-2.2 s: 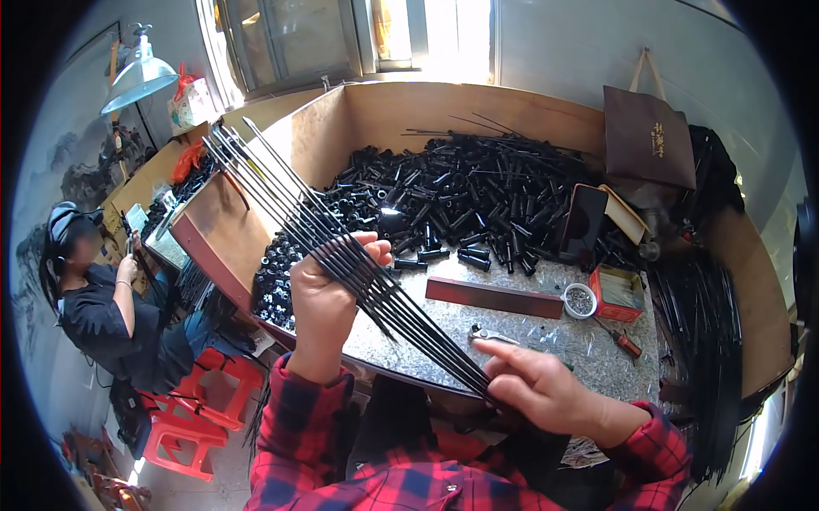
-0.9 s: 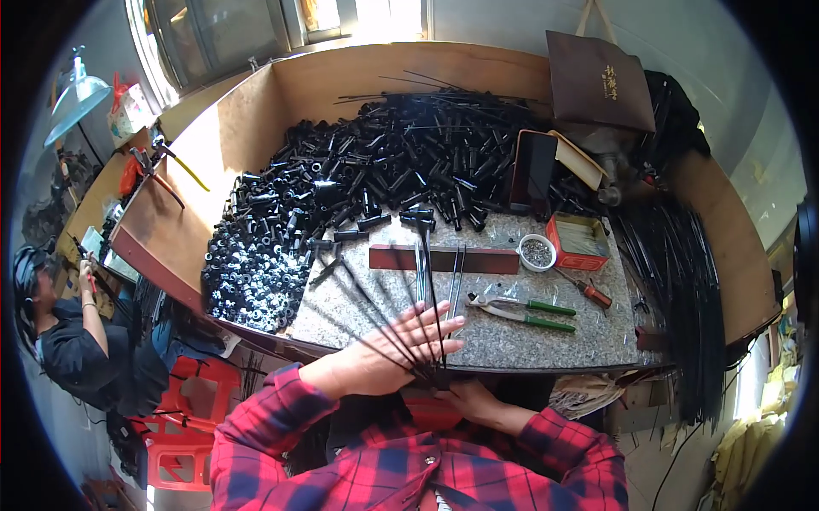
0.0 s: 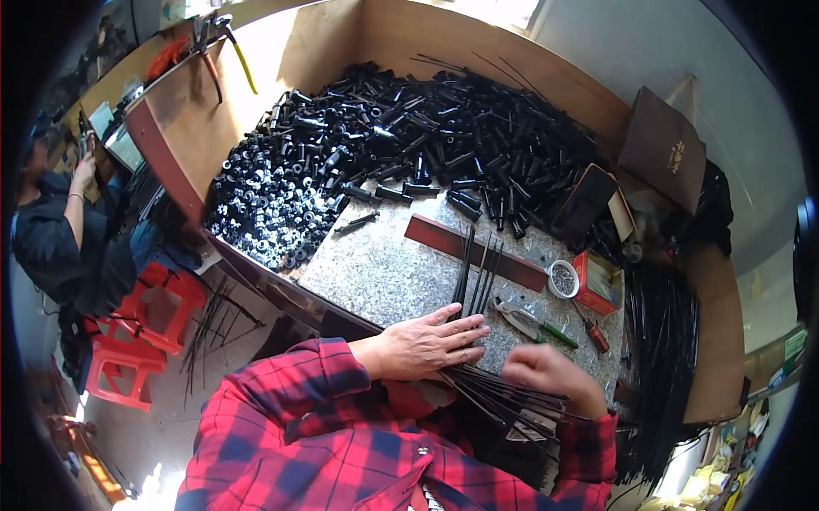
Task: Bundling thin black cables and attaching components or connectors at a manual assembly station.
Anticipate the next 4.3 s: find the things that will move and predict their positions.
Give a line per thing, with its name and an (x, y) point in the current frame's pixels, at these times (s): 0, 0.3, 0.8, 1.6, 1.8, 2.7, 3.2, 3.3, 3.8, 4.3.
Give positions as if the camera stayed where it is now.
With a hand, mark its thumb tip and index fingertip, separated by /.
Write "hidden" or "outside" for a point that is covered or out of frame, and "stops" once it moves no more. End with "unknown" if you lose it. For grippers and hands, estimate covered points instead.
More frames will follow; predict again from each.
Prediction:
left hand: (448, 377)/(483, 348) (454, 381)/(489, 348) (454, 379)/(489, 347) (453, 377)/(489, 345) (452, 377)/(487, 346) (451, 377)/(487, 339) (450, 355)/(482, 321) (451, 354)/(482, 320) (454, 375)/(479, 317) (450, 370)/(479, 320)
right hand: (503, 375)/(505, 382) (476, 268)/(499, 240) (482, 270)/(501, 237) (511, 260)/(506, 238) (504, 259)/(500, 244) (491, 254)/(495, 244) (485, 257)/(485, 246) (486, 258)/(488, 245) (490, 259)/(503, 234) (486, 261)/(497, 263)

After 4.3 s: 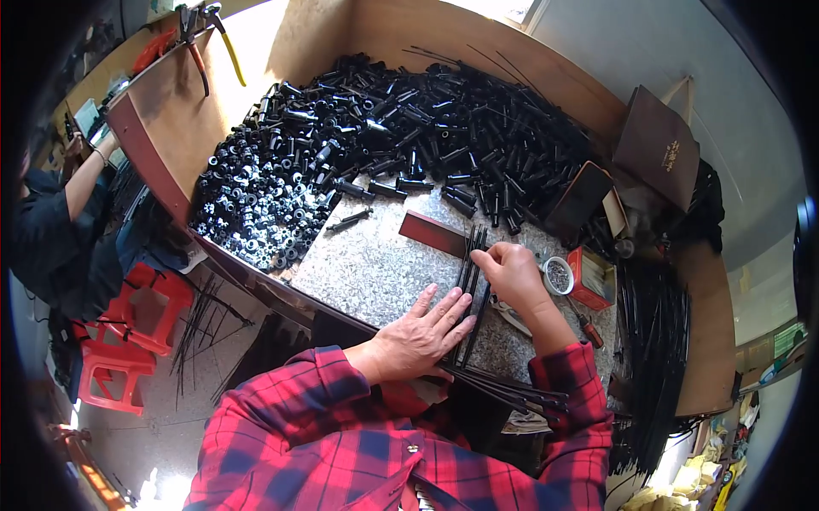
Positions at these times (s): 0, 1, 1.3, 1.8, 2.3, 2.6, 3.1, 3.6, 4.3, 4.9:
bundle of black umbrella ribs: (463, 337) (463, 338) (461, 337) (463, 337) (463, 336) (463, 337) (463, 336) (463, 338) (463, 339) (457, 310)
left hand: (444, 368)/(473, 317) (445, 358)/(460, 316) (445, 346)/(459, 318) (446, 345)/(460, 320) unknown
right hand: (479, 256)/(489, 258) (475, 245)/(481, 250) (477, 253)/(491, 263) (483, 258)/(487, 270) (487, 251)/(488, 261) (489, 252)/(491, 261) (470, 248)/(488, 256) (480, 254)/(485, 263) (496, 253)/(511, 232) (559, 250)/(568, 237)

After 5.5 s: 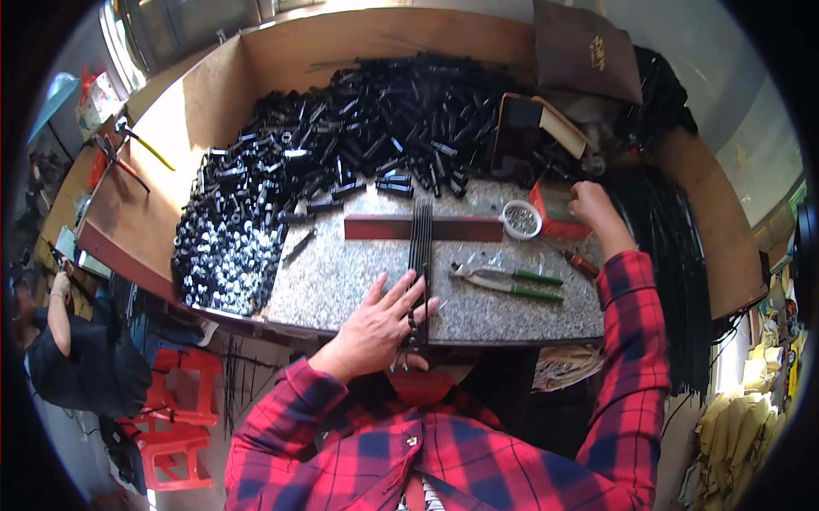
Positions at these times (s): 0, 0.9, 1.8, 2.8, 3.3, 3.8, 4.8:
left hand: (426, 364)/(437, 298) (410, 342)/(434, 286) (407, 321)/(431, 287) (404, 321)/(429, 288) (404, 324)/(430, 287) (404, 329)/(430, 288) (416, 346)/(435, 286)
right hand: (574, 203)/(575, 193) (572, 215)/(572, 210) (465, 220)/(449, 209) (463, 212)/(453, 205) (455, 213)/(450, 212) (466, 197)/(466, 186) (537, 197)/(529, 186)

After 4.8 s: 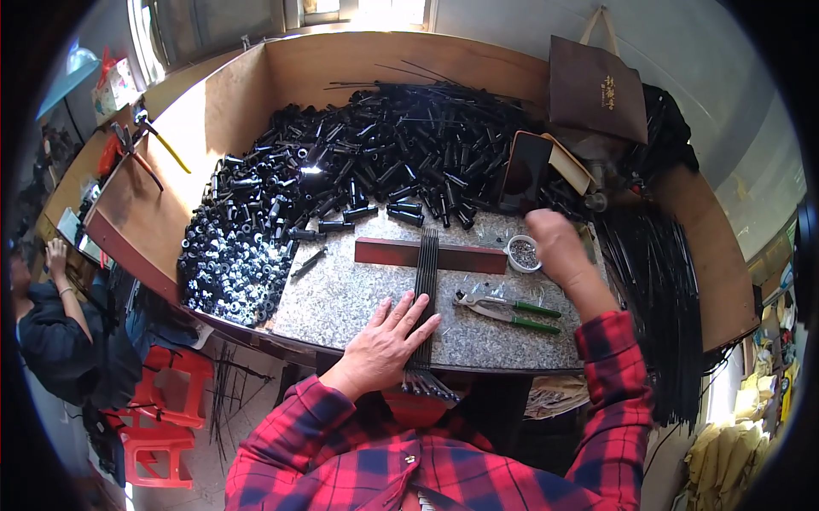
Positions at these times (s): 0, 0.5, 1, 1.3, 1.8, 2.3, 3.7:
left hand: (415, 369)/(439, 314) (408, 345)/(433, 315) unknown
right hand: (540, 233)/(533, 222) (468, 246)/(455, 233) (465, 246)/(456, 236) (466, 245)/(457, 237) (463, 245)/(456, 238) (460, 243)/(446, 231) (579, 229)/(585, 231)

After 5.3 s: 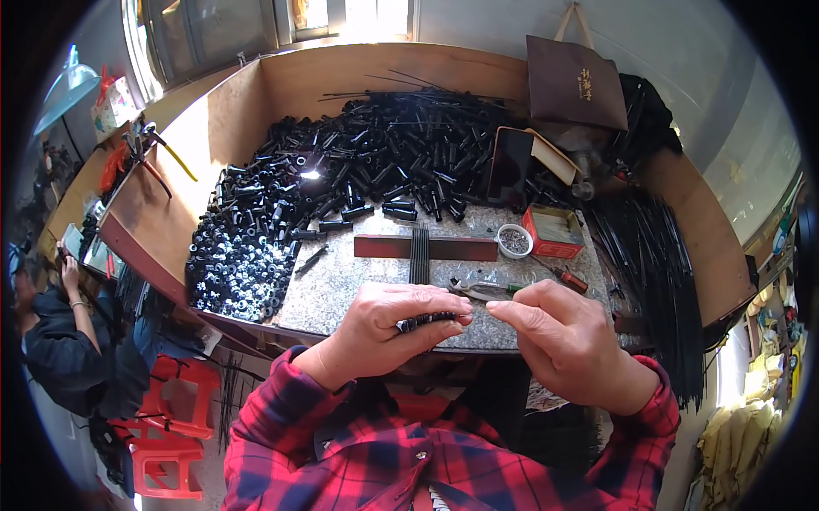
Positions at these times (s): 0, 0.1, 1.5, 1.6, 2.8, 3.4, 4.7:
bundle of black umbrella ribs: (421, 307) (421, 307) (417, 306) (418, 307) (397, 322) (378, 314) (431, 358)
thin metal wire: (479, 308) (476, 308) (407, 335) (404, 344) (438, 362) (217, 335) (479, 285)
left hand: (452, 329)/(465, 307) (454, 331)/(467, 309) (454, 374)/(462, 327) (453, 371)/(455, 331) (360, 259)/(366, 264) (371, 307)/(385, 301) (452, 313)/(461, 269)
right hand: (527, 324)/(499, 302) (525, 325)/(496, 304) (463, 351)/(439, 299) (445, 360)/(421, 314) (522, 198)/(512, 188) (451, 285)/(430, 290) (411, 378)/(418, 376)

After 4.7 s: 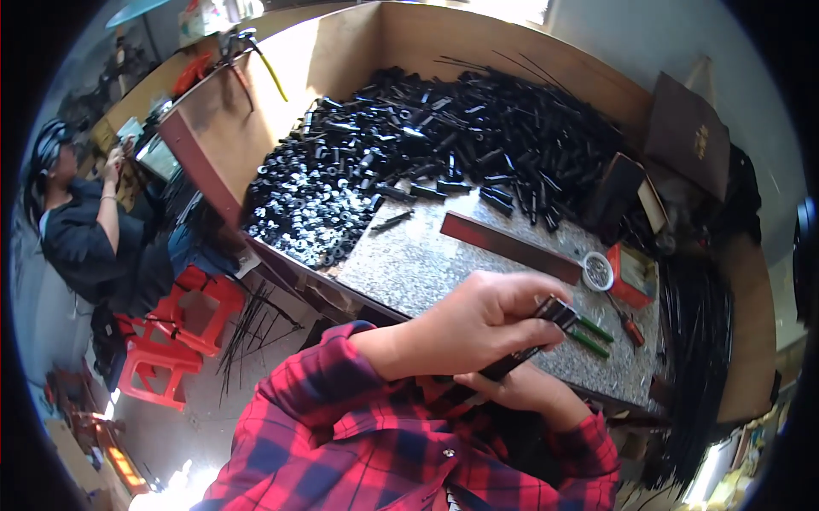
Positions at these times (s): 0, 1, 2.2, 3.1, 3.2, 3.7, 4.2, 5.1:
bundle of black umbrella ribs: (493, 368) (468, 375) (465, 376) stops
black plastic umbrella runner: hidden hidden hidden (446, 281) (456, 285) (478, 291) (481, 289) (477, 295)
thin metal wire: hidden hidden hidden hidden hidden (498, 310) (502, 308) (478, 309)
left hand: (544, 335)/(568, 292) (458, 296)/(446, 250) (377, 181)/(375, 169) (436, 277)/(452, 256) (447, 281)/(462, 260) (471, 287)/(484, 265) (474, 285)/(487, 264) (467, 296)/(483, 285)
right hand: (462, 379)/(466, 377) (485, 332)/(479, 337) (487, 331)/(476, 337) (482, 327)/(474, 333) (482, 329)/(473, 337) (481, 332)/(472, 337) (481, 331)/(472, 336) (474, 331)/(466, 327)

